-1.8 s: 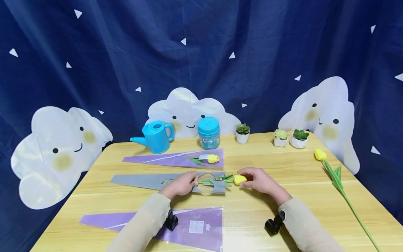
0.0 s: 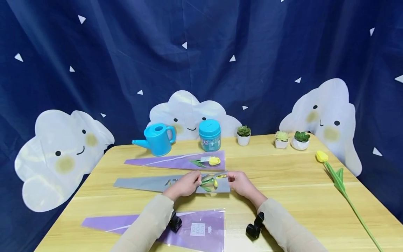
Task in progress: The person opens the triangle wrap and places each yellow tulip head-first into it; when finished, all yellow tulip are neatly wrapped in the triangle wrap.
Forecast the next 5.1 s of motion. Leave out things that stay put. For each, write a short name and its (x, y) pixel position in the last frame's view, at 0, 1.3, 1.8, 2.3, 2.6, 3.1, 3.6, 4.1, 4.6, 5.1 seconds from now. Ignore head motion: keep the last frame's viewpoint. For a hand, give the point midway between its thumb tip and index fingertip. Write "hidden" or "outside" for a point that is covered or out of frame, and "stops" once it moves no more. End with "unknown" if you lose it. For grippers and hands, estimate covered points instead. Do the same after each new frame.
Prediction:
yellow tulip: (346, 195) (346, 195) (346, 195) (346, 195) (347, 197) (343, 198) (335, 178) (309, 177) (274, 183) (262, 188)
purple triangle wrap: (162, 227) (162, 227) (162, 227) (162, 227) (162, 227) (160, 223) (160, 216) (162, 210) stops
left hand: (199, 183) (193, 190) (194, 216) (195, 227) (195, 226) (194, 225) (192, 217) (194, 209) stops
right hand: (221, 184) (283, 174) (347, 192) (355, 202) (351, 202) (345, 201) (332, 184) (301, 182) (262, 191) (247, 195)

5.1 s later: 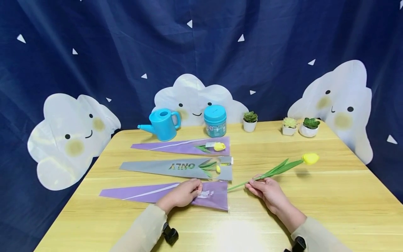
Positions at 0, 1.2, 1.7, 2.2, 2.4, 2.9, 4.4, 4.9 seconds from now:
yellow tulip: (266, 176) (276, 176) (261, 178) (249, 179) (248, 179) (248, 179) (251, 186) (240, 191)
right hand: (251, 182) (266, 179) (246, 182) (241, 187) (242, 186) (254, 165) (254, 189) (243, 195)

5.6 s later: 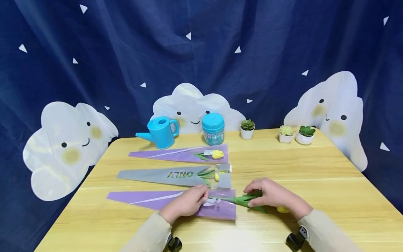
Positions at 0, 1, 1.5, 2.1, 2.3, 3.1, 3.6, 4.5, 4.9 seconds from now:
yellow tulip: (236, 200) (236, 197) (235, 195) (224, 197) (221, 199) (217, 203) (216, 203) (211, 201) (210, 201)
right hand: (246, 202) (262, 201) (260, 198) (247, 200) (243, 202) (245, 203) (254, 205) (243, 202) (242, 201)

